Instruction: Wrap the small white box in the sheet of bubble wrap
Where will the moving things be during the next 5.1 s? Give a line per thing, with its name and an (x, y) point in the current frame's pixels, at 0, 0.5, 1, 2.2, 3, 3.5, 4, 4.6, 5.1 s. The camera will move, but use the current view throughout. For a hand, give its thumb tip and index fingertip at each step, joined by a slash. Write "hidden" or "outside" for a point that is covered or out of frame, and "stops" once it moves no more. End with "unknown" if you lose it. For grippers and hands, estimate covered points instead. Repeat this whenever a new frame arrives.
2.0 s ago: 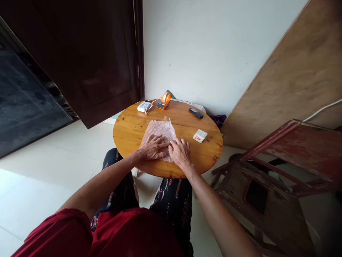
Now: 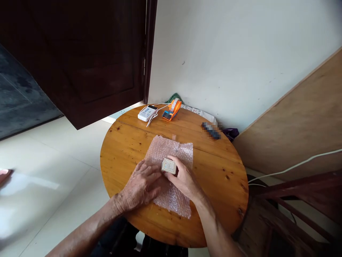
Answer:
pink bubble wrap sheet: (170, 173) (170, 173) (170, 173) (170, 173) (169, 159) (167, 155) (166, 155) (174, 152) (177, 160)
left hand: (160, 189)/(166, 176) (159, 191)/(161, 176) (162, 189)/(162, 176) (163, 192)/(162, 177) (163, 160)/(164, 160) (164, 159)/(163, 160) (148, 162)/(144, 158) (167, 165)/(169, 153) (170, 175)/(178, 166)
right hand: (169, 172)/(167, 158) (171, 173)/(169, 160) (173, 196)/(176, 172) (180, 202)/(171, 194) (182, 162)/(181, 163) (173, 169)/(168, 164) (171, 168)/(166, 167) (174, 168)/(165, 154) (195, 175)/(197, 167)

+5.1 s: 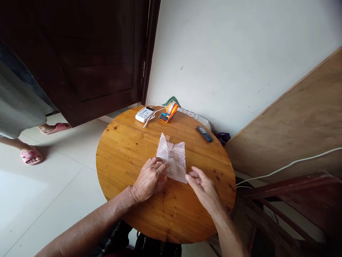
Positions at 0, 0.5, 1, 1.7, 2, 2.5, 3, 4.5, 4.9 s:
pink bubble wrap sheet: (172, 160) (167, 156) (164, 155) (166, 156) (166, 157) (167, 157) (166, 154) (165, 168) (165, 167)
left hand: (164, 173)/(172, 165) (164, 176)/(171, 173) (161, 178)/(169, 175) (163, 166)/(165, 165) (164, 168)/(166, 167) (165, 168)/(171, 166) (163, 167)/(171, 164) (165, 154)/(159, 160) (164, 164)/(163, 146)
right hand: (187, 174)/(189, 167) (173, 161)/(177, 152) (174, 162)/(169, 156) (176, 149)/(167, 147) (173, 147)/(168, 148) (172, 146)/(176, 141) (168, 142)/(171, 143) (168, 155)/(168, 158) (167, 152)/(166, 156)

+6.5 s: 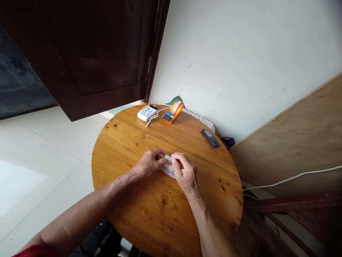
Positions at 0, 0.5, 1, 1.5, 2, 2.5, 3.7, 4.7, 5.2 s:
left hand: (168, 161)/(167, 158) (166, 160)/(167, 156) (169, 159)/(167, 157) (168, 160)/(167, 157) (168, 159)/(167, 157) (164, 154)/(164, 150) unknown
right hand: (175, 159)/(170, 160) (174, 161)/(170, 162) (176, 163)/(171, 164) (174, 165)/(169, 165) (176, 163)/(169, 161) (181, 161)/(179, 156) (174, 154)/(171, 148) (177, 157)/(177, 151) (174, 147)/(175, 142)

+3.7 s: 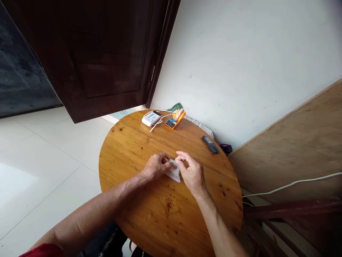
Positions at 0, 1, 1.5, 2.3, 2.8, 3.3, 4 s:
right hand: (178, 158)/(176, 153) (181, 161)/(180, 156) (178, 152)/(178, 147) (183, 167)/(172, 163) (180, 175)/(172, 161) (175, 177)/(169, 163) (179, 167)/(176, 163)

